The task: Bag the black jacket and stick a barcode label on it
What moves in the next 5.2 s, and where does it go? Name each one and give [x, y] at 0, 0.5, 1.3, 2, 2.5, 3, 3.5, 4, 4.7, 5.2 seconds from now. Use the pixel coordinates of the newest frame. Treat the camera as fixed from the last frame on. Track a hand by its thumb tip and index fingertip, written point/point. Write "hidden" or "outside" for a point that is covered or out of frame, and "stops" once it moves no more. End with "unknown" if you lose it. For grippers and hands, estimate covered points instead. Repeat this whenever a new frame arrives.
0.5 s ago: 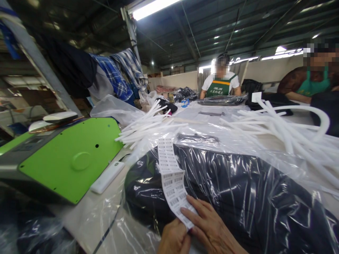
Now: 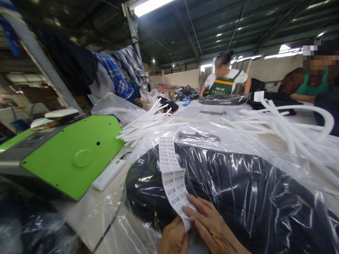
white strip of barcode labels: [175, 188] [176, 189] [176, 190] [176, 191] [166, 186] [110, 151] [110, 169] stops
small white barcode label: hidden hidden hidden hidden [191, 217] [191, 223] [191, 229] [186, 234] [196, 175] [201, 177]
left hand: [187, 232]/[199, 217] [191, 234]/[197, 216] [180, 205]/[188, 215] [180, 207]/[188, 213] [166, 198]/[173, 200] [102, 155]/[105, 157] [184, 215]/[181, 233] [187, 224]/[182, 231] [193, 174]/[192, 178] [200, 175]/[200, 176]

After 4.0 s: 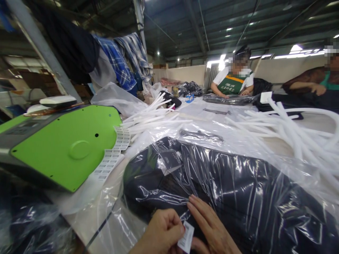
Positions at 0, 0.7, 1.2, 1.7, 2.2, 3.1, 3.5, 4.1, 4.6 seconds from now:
small white barcode label: [186, 237] [200, 176] [204, 177] stops
left hand: [187, 226]/[181, 233] [195, 174]/[194, 178] [202, 176]/[202, 176] [202, 178]/[202, 177] [202, 178]/[201, 178] [201, 176]/[199, 173] [217, 202]/[209, 182] [210, 200]/[210, 192] [200, 177]/[207, 175]
right hand: [190, 238]/[188, 206] [185, 228]/[176, 214] [185, 228]/[176, 215] [185, 224]/[176, 213] [187, 225]/[177, 213] [181, 241]/[177, 213] [179, 245]/[176, 213] [178, 225]/[171, 214] [184, 227]/[177, 212]

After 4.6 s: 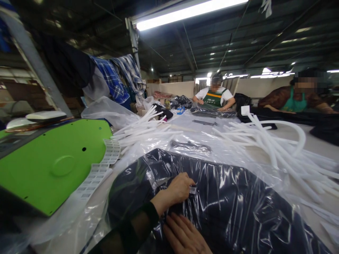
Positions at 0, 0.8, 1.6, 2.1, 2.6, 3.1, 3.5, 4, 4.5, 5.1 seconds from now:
left hand: [188, 188]/[195, 186] [190, 188]/[194, 190] [192, 188]/[191, 189] [192, 187]/[192, 190] [191, 187]/[192, 193] [187, 186]/[191, 192] [188, 186]/[191, 191] [186, 186]/[191, 191] stops

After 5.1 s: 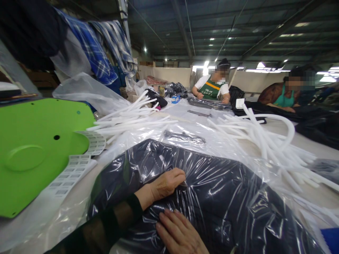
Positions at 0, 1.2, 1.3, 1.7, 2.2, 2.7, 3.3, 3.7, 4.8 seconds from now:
small white barcode label: [183, 183] [183, 183] [183, 183] [187, 185] [191, 187] [190, 187] [187, 185] stops
left hand: [180, 179]/[184, 183] [180, 179]/[184, 184] [182, 180]/[184, 185] [185, 179]/[186, 181] [186, 182]/[186, 186] [185, 180]/[183, 183] stops
right hand: [166, 243]/[157, 226] [166, 240]/[157, 227] [166, 240]/[157, 227] [164, 247]/[157, 226] outside/[159, 226] outside/[159, 227] outside/[160, 227] stops

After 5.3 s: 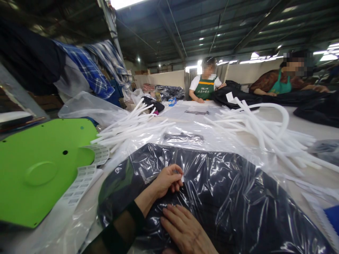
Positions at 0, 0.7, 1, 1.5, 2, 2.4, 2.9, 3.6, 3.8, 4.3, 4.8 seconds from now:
small white barcode label: [182, 179] [181, 180] [182, 181] [182, 179] [181, 179] [180, 179] [179, 179] [174, 176] [173, 176] [173, 177] [182, 180]
left hand: [184, 176]/[182, 174] [183, 173]/[184, 177] [186, 179]/[183, 177] [186, 179]/[181, 178] [184, 180]/[181, 178] [183, 179]/[180, 178] [181, 178]/[178, 177] [172, 176]/[168, 175] [171, 176]/[167, 174] [172, 176]/[169, 172] [179, 182]/[180, 185]
right hand: [163, 253]/[162, 220] [163, 253]/[161, 221] [164, 251]/[161, 221] [171, 250]/[168, 220] [187, 174]/[187, 166] [189, 178]/[188, 169] [189, 178]/[188, 169] [189, 177]/[189, 169] [189, 177]/[189, 169] [189, 177]/[189, 168] [187, 176]/[184, 176]

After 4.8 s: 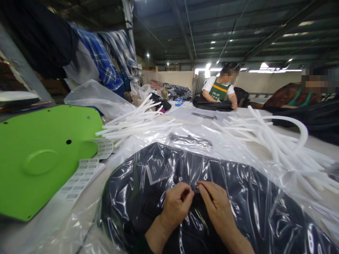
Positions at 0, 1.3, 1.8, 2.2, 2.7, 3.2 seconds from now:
left hand: [191, 191]/[191, 195] [183, 188]/[191, 187] [183, 187]/[191, 186] [184, 188]/[191, 188] stops
right hand: [201, 187]/[197, 185] [194, 183]/[193, 189] [194, 181]/[194, 187] [193, 181]/[193, 185] [193, 182]/[190, 182] [195, 188]/[190, 185]

